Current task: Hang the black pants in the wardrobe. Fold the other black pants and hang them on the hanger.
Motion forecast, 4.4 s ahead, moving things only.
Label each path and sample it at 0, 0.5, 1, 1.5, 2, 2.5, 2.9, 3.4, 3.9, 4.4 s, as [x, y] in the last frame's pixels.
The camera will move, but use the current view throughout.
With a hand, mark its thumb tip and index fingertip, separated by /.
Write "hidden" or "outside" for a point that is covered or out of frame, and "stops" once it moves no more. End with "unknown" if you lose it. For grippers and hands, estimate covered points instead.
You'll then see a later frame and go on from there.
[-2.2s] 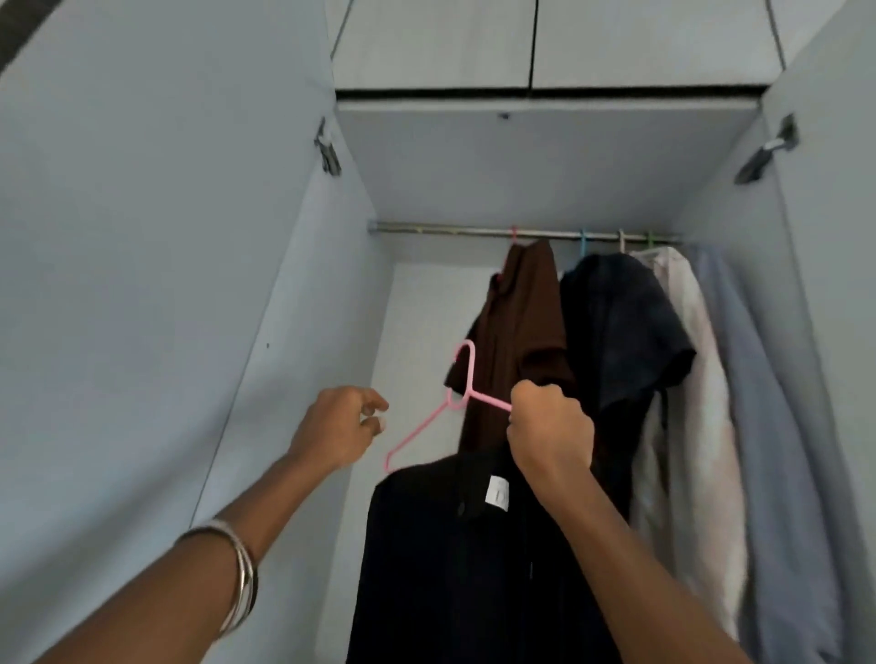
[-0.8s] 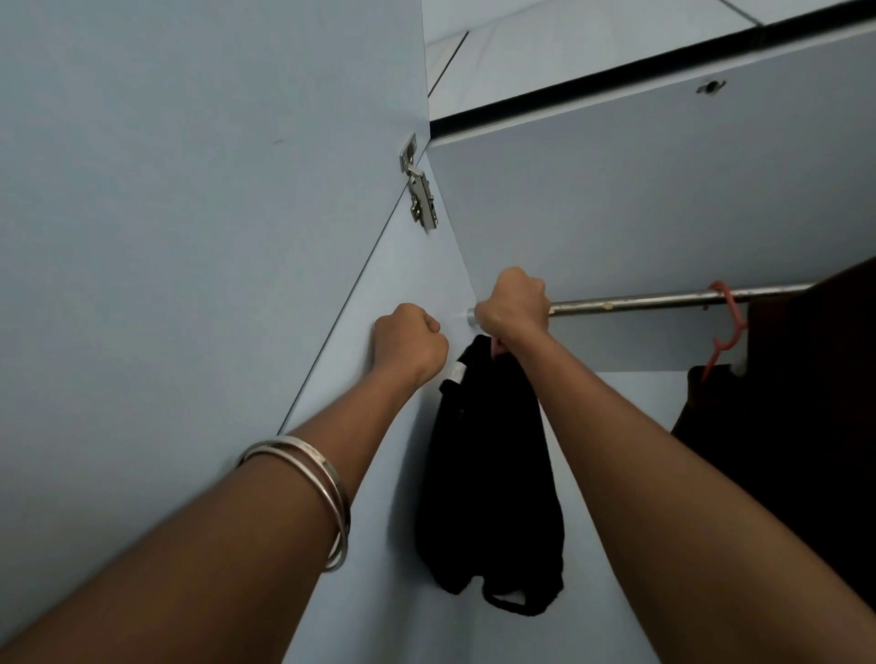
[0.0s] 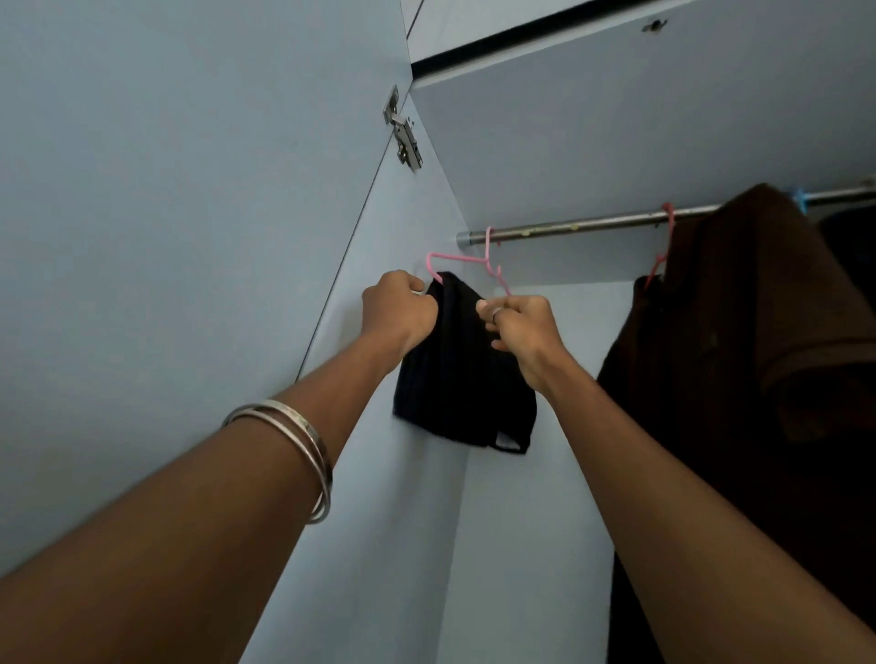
pink plastic hanger: [486, 266] [531, 224] hidden hidden hidden hidden hidden hidden hidden hidden
black pants: [463, 376] [464, 356] [464, 356] hidden hidden hidden hidden hidden hidden hidden
left hand: [418, 297]/[417, 279] [310, 493]/[350, 461] unknown
right hand: [479, 303]/[475, 312] [516, 520]/[491, 498] unknown

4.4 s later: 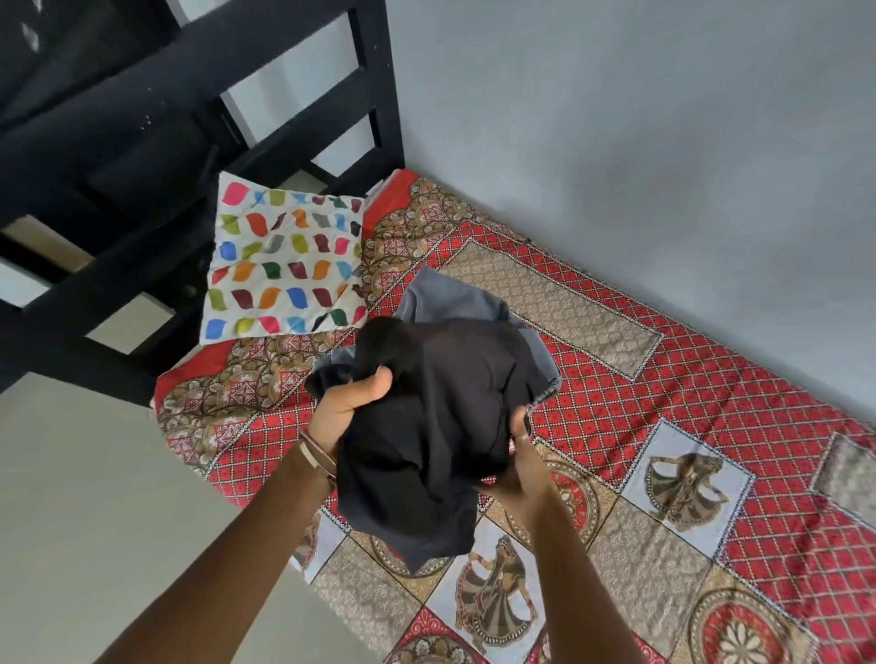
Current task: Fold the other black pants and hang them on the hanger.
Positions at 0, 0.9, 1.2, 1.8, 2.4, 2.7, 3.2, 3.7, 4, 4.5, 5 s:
black pants: [427, 424] [507, 415] [628, 406] outside outside outside outside outside outside outside outside
left hand: [396, 386]/[426, 367] [493, 346]/[471, 160] outside/[793, 163] unknown
right hand: [511, 402]/[476, 417] [697, 357]/[588, 306] unknown

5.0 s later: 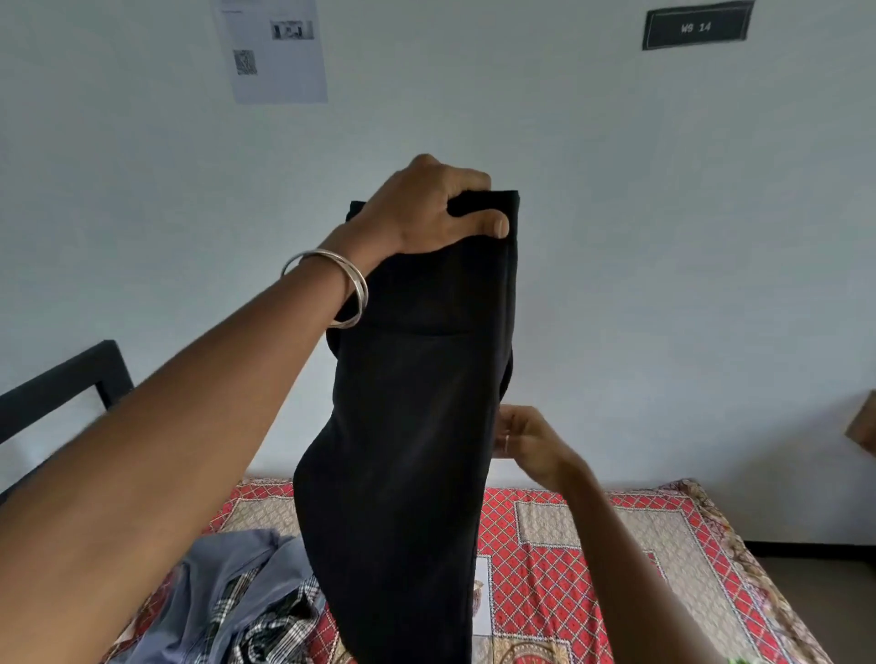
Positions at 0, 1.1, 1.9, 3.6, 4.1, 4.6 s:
black pants: [411, 452] [395, 432] [560, 529] outside outside outside
left hand: [516, 217]/[467, 215] [461, 213]/[427, 193] [405, 445]/[412, 430] outside outside [431, 663]/[404, 655]
right hand: [489, 441]/[470, 430] [467, 438]/[480, 427] [642, 525]/[637, 508] outside outside outside

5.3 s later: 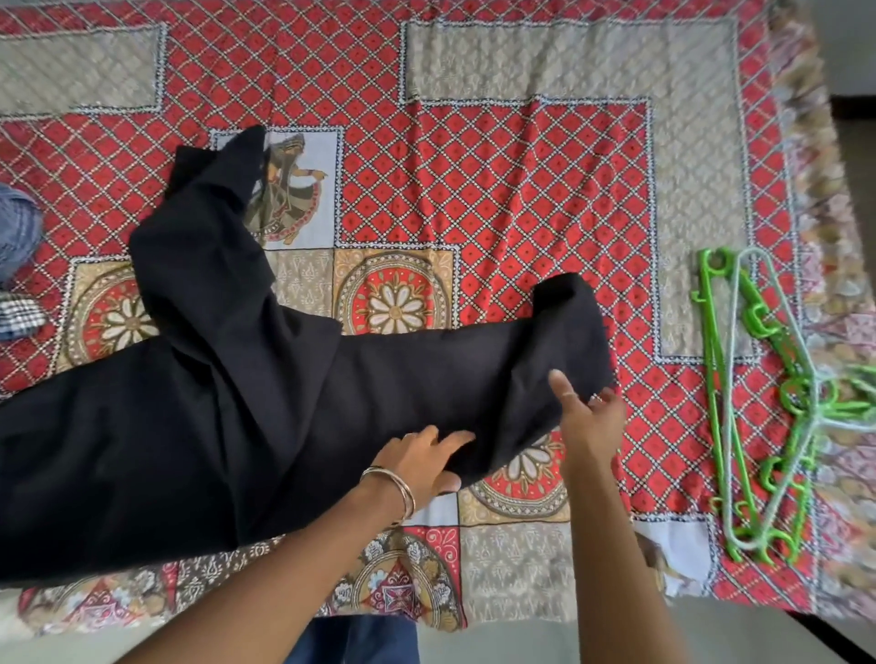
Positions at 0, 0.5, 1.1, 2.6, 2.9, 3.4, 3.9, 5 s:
black pants: [281, 418] [310, 416] [335, 408] [342, 379] [442, 409] [363, 390] [314, 424] [289, 424]
left hand: [458, 466]/[470, 421] [492, 455]/[492, 355] [506, 466]/[500, 352] [607, 341]/[593, 318] [620, 327]/[592, 319] [521, 345]/[517, 315] [216, 335]/[179, 353] [359, 461]/[356, 384]
right hand: [549, 368]/[582, 388] [646, 434]/[640, 419] [686, 400]/[713, 394] [680, 442]/[708, 438] [701, 443]/[677, 444] [654, 424]/[682, 418] [418, 402]/[413, 389] [439, 370]/[443, 343]

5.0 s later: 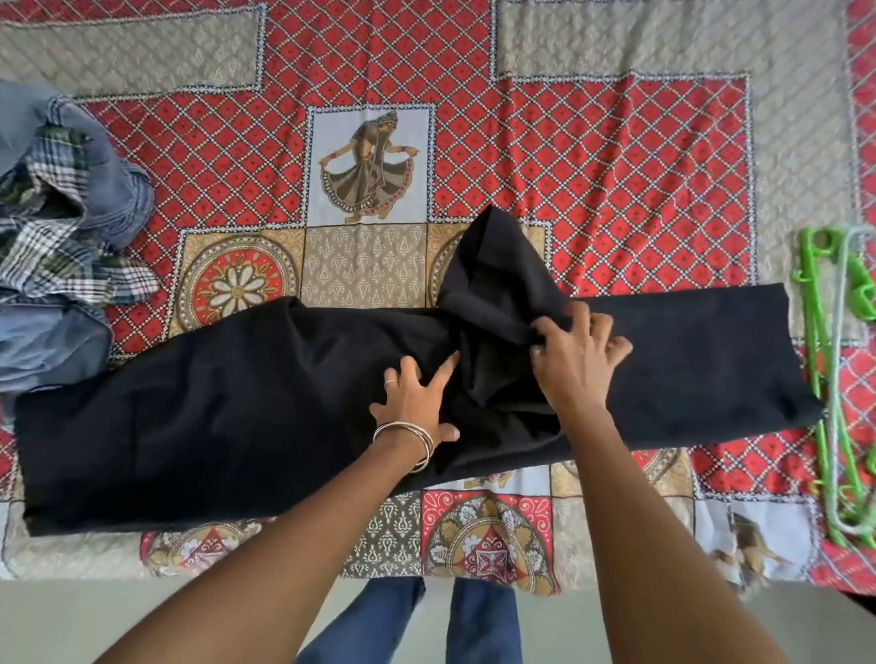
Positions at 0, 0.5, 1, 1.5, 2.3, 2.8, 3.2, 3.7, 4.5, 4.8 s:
black pants: [390, 390] [415, 396] [446, 387] [445, 389] [404, 385] [288, 429] [263, 421] [278, 422] [270, 418] [270, 418]
left hand: [455, 429]/[452, 355] [484, 414]/[477, 351] [574, 365]/[565, 335] [582, 407]/[570, 348] [493, 415]/[496, 395] [59, 466]/[146, 444] [125, 467]/[106, 438] [147, 435]/[88, 451] [124, 479]/[69, 447] [191, 476]/[177, 480]
right hand: [539, 342]/[542, 316] [723, 402]/[738, 401] [808, 380]/[786, 373] [720, 414]/[725, 413] [635, 379]/[703, 375] [283, 550]/[241, 504] [239, 488]/[272, 449] [215, 564]/[159, 542] [332, 433]/[360, 382] [332, 440]/[363, 388]

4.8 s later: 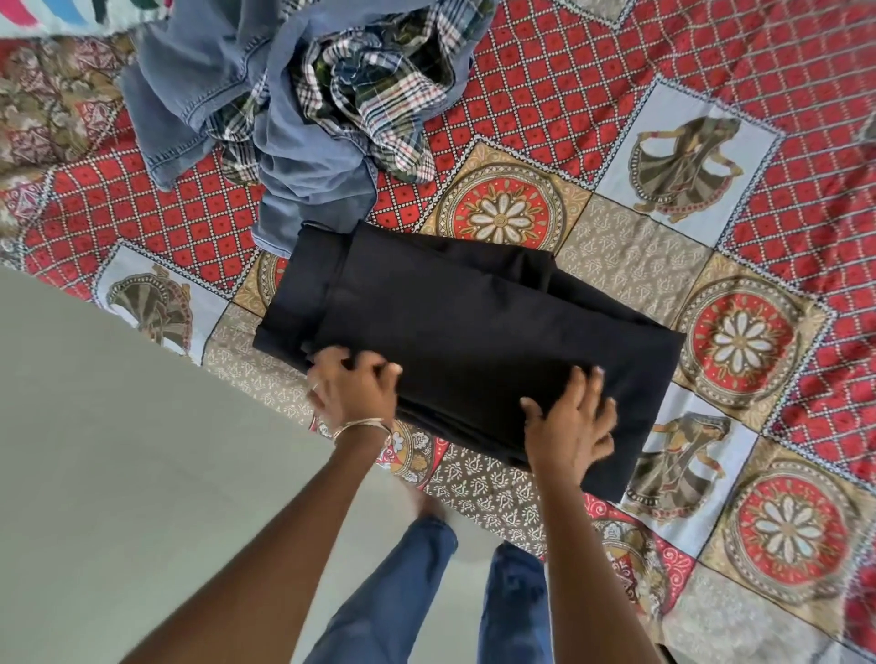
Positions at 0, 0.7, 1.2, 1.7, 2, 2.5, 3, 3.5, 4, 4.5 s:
black pants: [472, 349] [489, 345] [611, 379] [724, 410] [762, 420] [762, 420] [762, 420] [762, 420] [728, 397] [662, 357]
pale mint plastic hanger: outside outside outside outside outside outside outside [760, 422] [722, 412] [787, 423]
left hand: [395, 365]/[380, 361] [392, 326]/[384, 328] unknown
right hand: [524, 402]/[576, 371] [625, 434]/[637, 432] unknown

